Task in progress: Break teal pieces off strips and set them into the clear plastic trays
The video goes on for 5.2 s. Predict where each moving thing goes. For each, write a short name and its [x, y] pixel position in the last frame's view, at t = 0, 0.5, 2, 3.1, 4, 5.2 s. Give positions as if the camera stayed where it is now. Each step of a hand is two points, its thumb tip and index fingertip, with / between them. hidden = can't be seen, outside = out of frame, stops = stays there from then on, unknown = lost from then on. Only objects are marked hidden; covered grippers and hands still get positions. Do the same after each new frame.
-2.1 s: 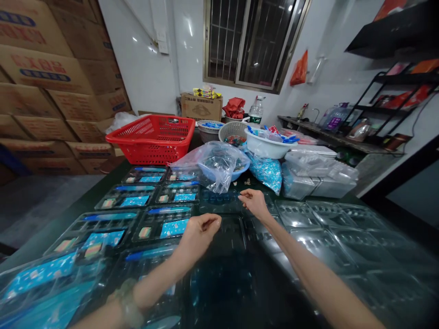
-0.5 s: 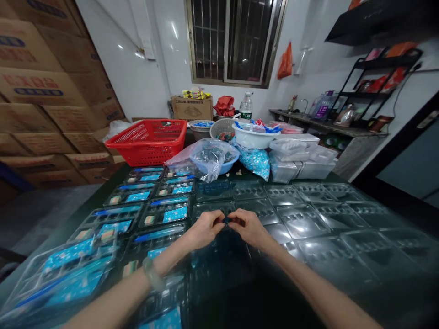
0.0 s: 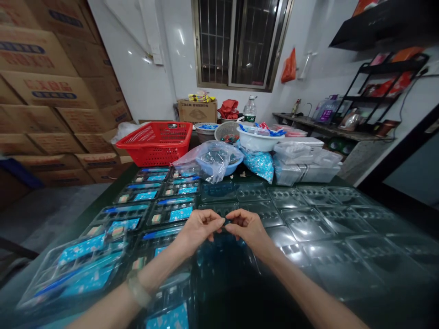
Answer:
small teal plastic piece: [226, 222] [228, 223] [236, 237] [226, 250] [203, 210] hidden
left hand: [224, 221]/[224, 227] [226, 224]/[227, 217] [233, 241]/[235, 243] [224, 250]/[222, 263] [191, 225]/[193, 223] [210, 219]/[215, 212]
right hand: [228, 226]/[227, 219] [225, 231]/[224, 223] [236, 253]/[238, 251] [236, 273]/[232, 260] [205, 210]/[205, 209] [216, 220]/[212, 214]

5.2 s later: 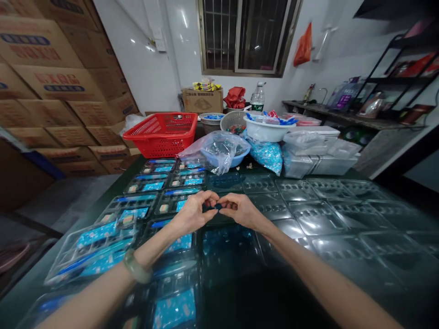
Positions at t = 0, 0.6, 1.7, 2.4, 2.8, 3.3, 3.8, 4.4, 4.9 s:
small teal plastic piece: hidden hidden [218, 230] [224, 228] [220, 222] [228, 217] [237, 195] [229, 200] [231, 201]
left hand: [215, 210]/[220, 203] [201, 203]/[203, 200] [221, 225]/[218, 230] [225, 226]/[223, 230] [220, 222]/[227, 222] [229, 217]/[230, 214] [208, 206]/[209, 202] [212, 220]/[215, 218] [222, 241]/[229, 233]
right hand: [221, 211]/[217, 205] [219, 203]/[219, 200] [228, 232]/[223, 220] [226, 227]/[221, 229] [234, 224]/[229, 215] [234, 220]/[232, 214] [237, 197]/[236, 193] [229, 200]/[230, 201] [242, 211]/[237, 205]

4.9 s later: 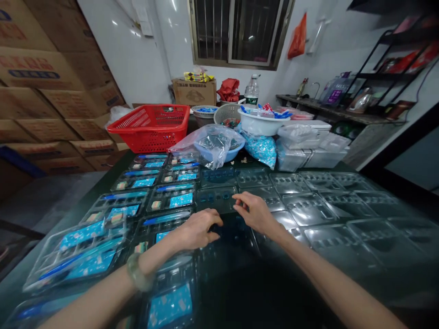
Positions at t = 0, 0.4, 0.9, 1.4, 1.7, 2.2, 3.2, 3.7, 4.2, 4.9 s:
small teal plastic piece: hidden [222, 227] [221, 227] [227, 221] [229, 219] [231, 216] [221, 191] [216, 194] hidden hidden
left hand: [218, 235]/[224, 228] [217, 233]/[224, 228] [216, 231]/[220, 230] [223, 222]/[225, 224] [217, 216]/[219, 222] [224, 224]/[228, 225] [202, 207]/[200, 211] [194, 206]/[193, 210] [226, 222]/[233, 217] [236, 206]/[234, 217]
right hand: [237, 206]/[232, 199] [231, 229]/[226, 224] [229, 229]/[224, 224] [234, 222]/[232, 223] [237, 219]/[235, 222] [242, 216]/[235, 213] [223, 193]/[220, 191] [218, 196]/[218, 197] [231, 194]/[225, 181] [237, 220]/[233, 214]

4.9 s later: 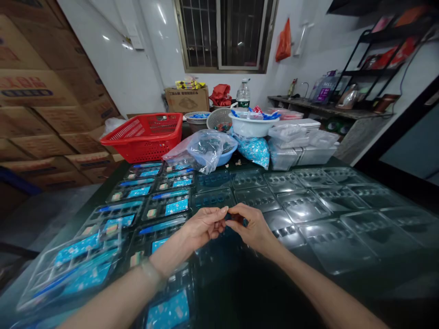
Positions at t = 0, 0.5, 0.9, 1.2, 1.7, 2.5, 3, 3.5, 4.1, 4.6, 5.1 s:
small teal plastic piece: [228, 217] [226, 221] [229, 192] [228, 194] hidden hidden hidden hidden hidden hidden hidden
small teal plastic piece: hidden hidden hidden hidden hidden [228, 222] [227, 214] [237, 209] [239, 179] [234, 179] hidden
left hand: [227, 209]/[226, 220] [228, 210]/[230, 221] [222, 210]/[222, 210] [213, 218]/[214, 219] [220, 224]/[226, 221] [225, 229]/[227, 228] [226, 216]/[228, 214] [236, 206]/[231, 206] [224, 191]/[223, 190] [208, 202]/[209, 201] [231, 227]/[235, 222]
right hand: [229, 222]/[225, 217] [231, 226]/[226, 222] [232, 195]/[230, 192] [230, 195]/[227, 194] [230, 197]/[229, 200] [235, 224]/[229, 219] [234, 219]/[227, 211] [238, 211]/[240, 217] [240, 181]/[239, 181] [233, 181]/[236, 181] [245, 193]/[241, 187]

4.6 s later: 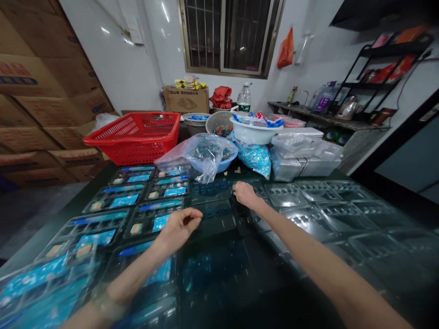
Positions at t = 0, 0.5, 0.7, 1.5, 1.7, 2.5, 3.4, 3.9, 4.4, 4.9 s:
small teal plastic piece: hidden hidden [230, 243] [240, 247] [238, 245] [243, 255] [248, 261] [244, 258] [248, 242] [256, 237]
left hand: [204, 220]/[205, 219] [229, 252]/[235, 246] [230, 248]/[230, 244] [238, 244]/[236, 248] [236, 241]/[233, 248] [242, 249]/[243, 257] [245, 252]/[242, 262] [242, 246]/[236, 250] [238, 241]/[240, 227] [223, 235]/[227, 229]
right hand: [232, 193]/[235, 192] [247, 210]/[242, 201] [248, 240]/[242, 227] [242, 252]/[242, 249] [239, 253]/[241, 248] [248, 260]/[248, 247] [252, 259]/[255, 263] [254, 268]/[248, 248] [253, 244]/[249, 236] [261, 233]/[254, 233]

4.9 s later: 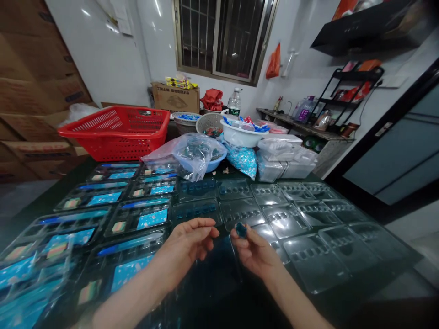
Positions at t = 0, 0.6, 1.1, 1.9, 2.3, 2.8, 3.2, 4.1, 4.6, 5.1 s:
small teal plastic piece: [241, 229] [236, 174] hidden hidden hidden hidden hidden hidden hidden hidden
small teal plastic piece: hidden hidden hidden [227, 234] [225, 236] [229, 235] [228, 241] [233, 246] [233, 228] [229, 188]
left hand: [211, 227]/[215, 222] [201, 227]/[200, 227] [196, 236]/[199, 234] [228, 239]/[228, 234] [224, 236]/[226, 232] [228, 237]/[229, 227] [228, 242]/[229, 231] [238, 251]/[237, 261] [231, 221]/[233, 230] [206, 229]/[209, 231]
right hand: [246, 225]/[240, 226] [238, 177]/[241, 168] [226, 191]/[221, 187] [232, 239]/[224, 232] [230, 237]/[222, 231] [236, 242]/[232, 236] [232, 247]/[229, 239] [237, 251]/[236, 251] [234, 232]/[233, 224] [230, 189]/[229, 189]

